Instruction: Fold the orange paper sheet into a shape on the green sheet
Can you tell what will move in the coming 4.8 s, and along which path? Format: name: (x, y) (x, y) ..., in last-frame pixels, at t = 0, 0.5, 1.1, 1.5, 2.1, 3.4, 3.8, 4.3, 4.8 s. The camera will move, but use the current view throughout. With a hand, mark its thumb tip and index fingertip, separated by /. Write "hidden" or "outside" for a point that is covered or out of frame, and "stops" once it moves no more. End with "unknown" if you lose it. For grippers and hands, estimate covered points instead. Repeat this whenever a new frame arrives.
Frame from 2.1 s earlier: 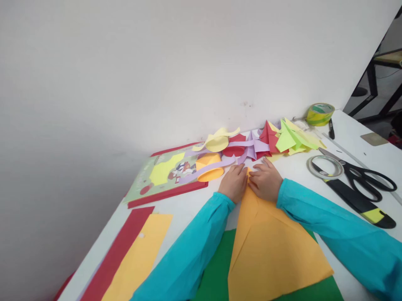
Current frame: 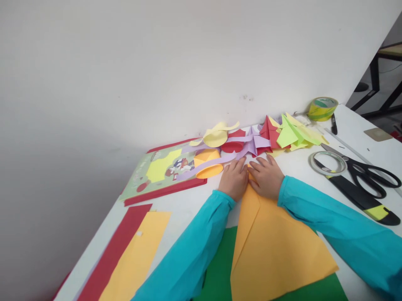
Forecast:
left hand: (246, 172)/(249, 167) (246, 175)/(250, 169) (246, 179)/(250, 173) (246, 181)/(249, 177) (245, 187)/(248, 183) (245, 193)/(245, 193) (245, 195)/(245, 195) (244, 199)/(245, 199) (244, 206)/(245, 205)

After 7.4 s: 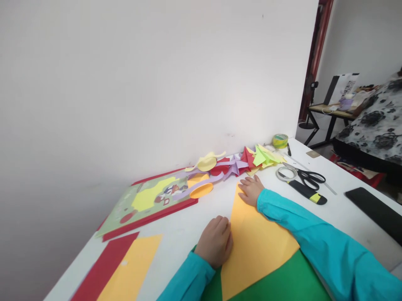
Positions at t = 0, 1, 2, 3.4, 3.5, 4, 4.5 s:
left hand: (229, 230)/(231, 232) (229, 229)/(230, 237) (234, 207)/(238, 197) (237, 201)/(237, 185) (236, 203)/(237, 187) (233, 216)/(236, 200) (231, 227)/(237, 210)

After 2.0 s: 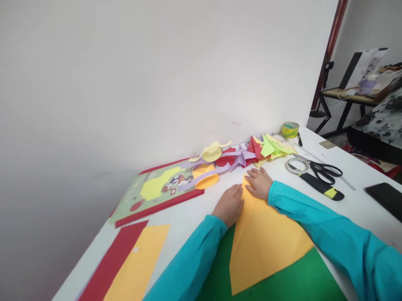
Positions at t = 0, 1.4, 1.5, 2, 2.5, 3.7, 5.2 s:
left hand: (241, 201)/(245, 190) (244, 195)/(244, 178) (244, 197)/(244, 180) (240, 210)/(244, 194) (238, 222)/(244, 204) (245, 189)/(244, 173) (244, 192)/(242, 173)

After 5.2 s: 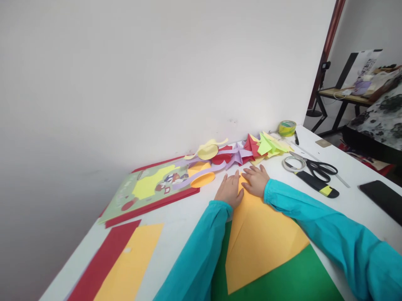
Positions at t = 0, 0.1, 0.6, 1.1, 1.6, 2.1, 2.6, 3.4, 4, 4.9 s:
left hand: (241, 189)/(239, 171) (240, 190)/(240, 172) (241, 194)/(241, 178) (238, 203)/(240, 185) (236, 207)/(240, 190) (236, 207)/(244, 189) (234, 210)/(244, 197) stops

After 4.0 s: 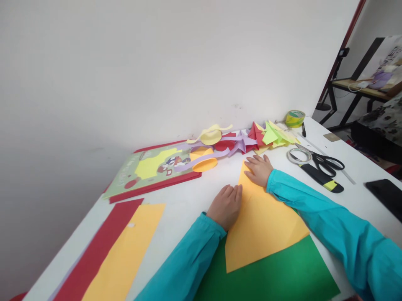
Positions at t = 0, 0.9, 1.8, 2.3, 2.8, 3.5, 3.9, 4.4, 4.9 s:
left hand: (236, 197)/(244, 186) (235, 197)/(245, 185) (235, 197)/(244, 186) (235, 197)/(245, 185) (236, 196)/(245, 185) (239, 177)/(244, 165) (242, 172)/(244, 158) stops

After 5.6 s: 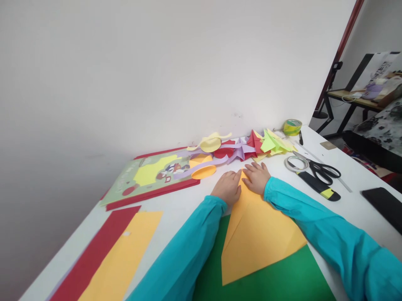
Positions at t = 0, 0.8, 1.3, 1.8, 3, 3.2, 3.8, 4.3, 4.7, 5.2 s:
left hand: (239, 186)/(243, 170) (234, 201)/(243, 184) (231, 210)/(242, 193) (231, 211)/(241, 193) (226, 223)/(240, 204) (227, 225)/(240, 206) (224, 228)/(238, 212) (226, 236)/(241, 220) (219, 247)/(234, 232) (215, 261)/(227, 257)

